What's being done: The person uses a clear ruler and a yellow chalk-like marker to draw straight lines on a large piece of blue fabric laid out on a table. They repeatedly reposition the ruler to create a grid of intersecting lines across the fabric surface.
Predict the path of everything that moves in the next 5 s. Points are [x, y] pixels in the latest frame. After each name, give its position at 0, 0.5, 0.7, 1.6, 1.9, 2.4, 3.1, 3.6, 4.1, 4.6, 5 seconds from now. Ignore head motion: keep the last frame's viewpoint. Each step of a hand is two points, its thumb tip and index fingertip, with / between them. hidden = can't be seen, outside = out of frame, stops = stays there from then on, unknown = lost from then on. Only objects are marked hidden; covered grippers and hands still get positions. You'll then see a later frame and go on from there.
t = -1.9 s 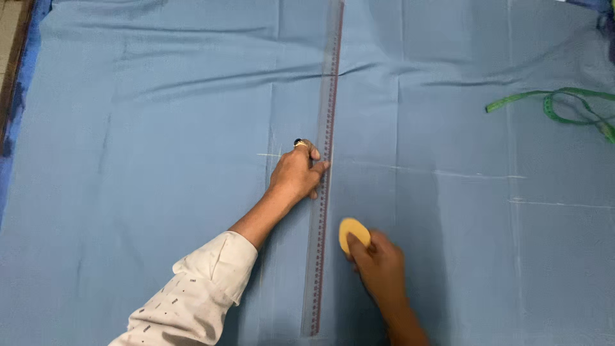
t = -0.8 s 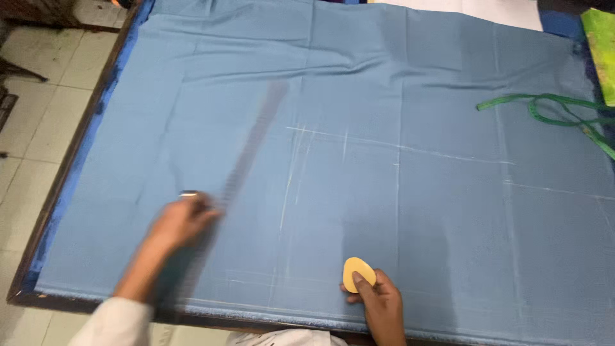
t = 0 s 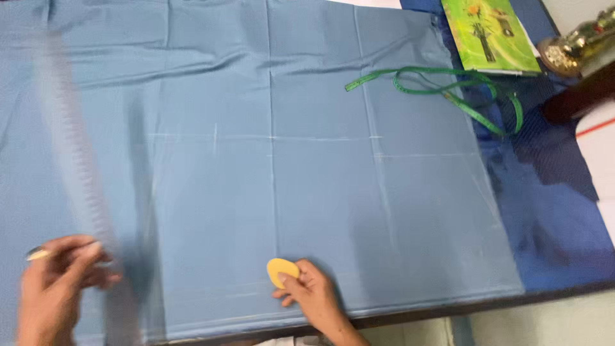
clear plastic ruler: [86, 197] [196, 266] [166, 293] [241, 179] [313, 238] [424, 293] [342, 254] [339, 256] [339, 258] [339, 256] [311, 266]
yellow tailor's chalk: [283, 272] [403, 260] [387, 271] [409, 272] [430, 243] [480, 246] [410, 163] [387, 168] [359, 177] [361, 176] [352, 176]
left hand: [97, 249]/[92, 244] [204, 292]/[200, 291] [185, 326]/[181, 327] [252, 216]/[253, 225] [318, 282]/[311, 286] [402, 318]/[391, 295] [361, 282]/[340, 267] [356, 284]/[334, 270] [356, 284]/[334, 268] [356, 283]/[334, 267] [322, 289]/[303, 278]
right hand: [283, 276]/[286, 277] [403, 262]/[398, 260] [389, 276]/[384, 272] [411, 281]/[407, 278] [431, 248]/[422, 242] [471, 241]/[463, 235] [413, 164]/[406, 161] [390, 174]/[385, 169] [363, 179]/[360, 175] [364, 179]/[362, 175] [357, 179]/[359, 178]

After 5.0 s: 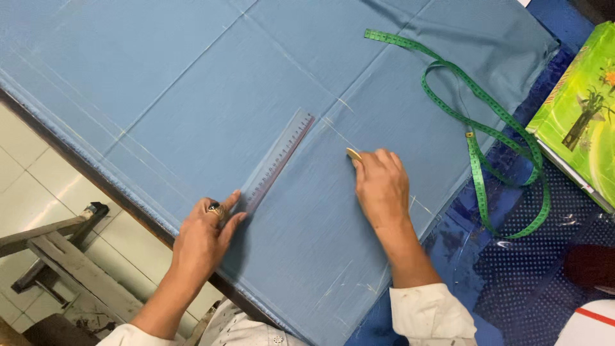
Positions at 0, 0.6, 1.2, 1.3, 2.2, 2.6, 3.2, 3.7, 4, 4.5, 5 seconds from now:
clear plastic ruler: [252, 192] [123, 228] [182, 165] [179, 148] [242, 135] [250, 135] [250, 133] [250, 129] [250, 126] [246, 125] [244, 123]
yellow tailor's chalk: [354, 155] [477, 278] [322, 266] [312, 259] [432, 207] [422, 200] stops
left hand: [242, 216]/[237, 195] outside [154, 140]/[148, 143] [164, 128]/[158, 131] [223, 127]/[214, 125] [235, 129]/[229, 124] [236, 128]/[227, 124] [239, 124]/[223, 119] stops
right hand: [356, 160]/[358, 162] [474, 284]/[471, 276] [321, 276]/[321, 265] [310, 266]/[309, 256] [432, 216]/[436, 213] [426, 205]/[426, 197] stops

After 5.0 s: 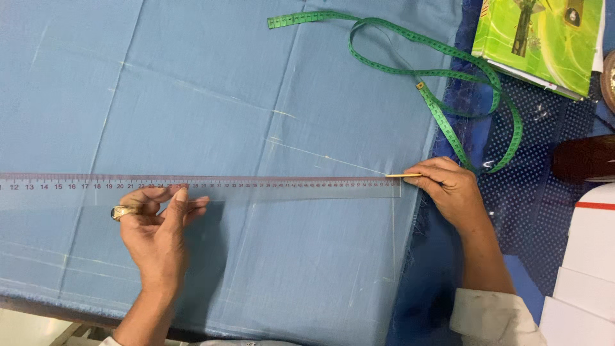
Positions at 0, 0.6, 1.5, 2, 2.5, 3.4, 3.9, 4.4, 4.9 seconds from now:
clear plastic ruler: [187, 189] [186, 188] [177, 171] [177, 157] [173, 142] [185, 106] [190, 82] [216, 64] [243, 65]
yellow tailor's chalk: [403, 175] [388, 175] [366, 173] [353, 172] [338, 172] [314, 163] [309, 162] [301, 155] [294, 141]
left hand: [180, 191]/[158, 196] [180, 191]/[158, 195] [174, 169]/[158, 171] [176, 156]/[162, 157] [180, 144]/[167, 143] [195, 108]/[183, 107] [207, 94]/[196, 90] [228, 78]/[214, 71] [246, 70]/[235, 62]
right hand: [409, 179]/[405, 171] [395, 178]/[391, 173] [372, 175]/[370, 171] [359, 174]/[355, 168] [344, 175]/[340, 169] [320, 170]/[316, 162] [313, 170]/[312, 162] [304, 163]/[304, 155] [293, 151]/[296, 144]

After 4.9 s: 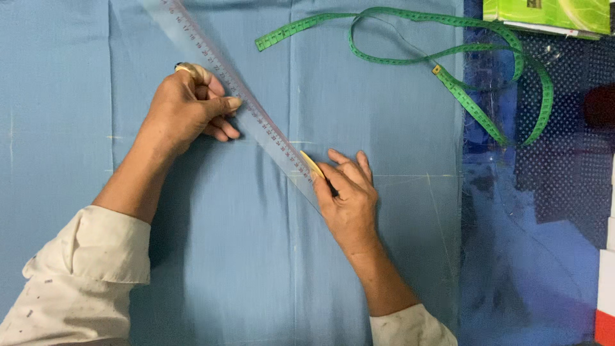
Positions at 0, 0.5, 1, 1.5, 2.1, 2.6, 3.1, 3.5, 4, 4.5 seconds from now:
clear plastic ruler: [235, 96] [264, 104] [277, 115] [70, 231] [368, 239] [505, 304] outside [214, 268] [273, 250] [304, 240]
yellow tailor's chalk: [312, 164] [306, 155] [306, 98] [457, 243] [510, 296] [557, 294] [510, 307] [448, 309] outside outside
left hand: [240, 101]/[225, 95] [257, 91]/[237, 76] [263, 77]/[250, 63] [55, 253]/[47, 228] [366, 266]/[364, 255] [475, 324]/[474, 309] outside [195, 302]/[190, 262] [248, 267]/[262, 231] [274, 262]/[284, 224]
right hand: [315, 175]/[316, 168] [308, 164]/[313, 162] [309, 114]/[317, 124] [452, 252]/[454, 250] [505, 306]/[509, 298] [552, 307]/[552, 290] [507, 317]/[503, 304] [454, 324]/[445, 304] outside outside

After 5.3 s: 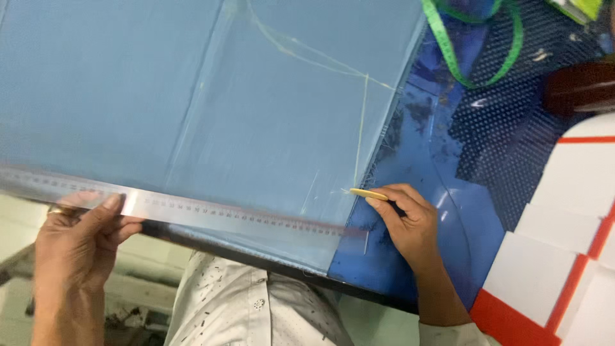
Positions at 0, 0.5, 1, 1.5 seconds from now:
clear plastic ruler: [149, 207] [156, 207] [142, 195] [140, 216]
yellow tailor's chalk: [369, 194] [364, 196] [363, 195] [353, 195]
left hand: [114, 198]/[108, 198] [124, 203]/[118, 207] [116, 188]/[91, 195] [112, 214]/[88, 223]
right hand: [370, 200]/[371, 192] [369, 200]/[366, 193] [367, 200]/[364, 195] [358, 199]/[354, 194]

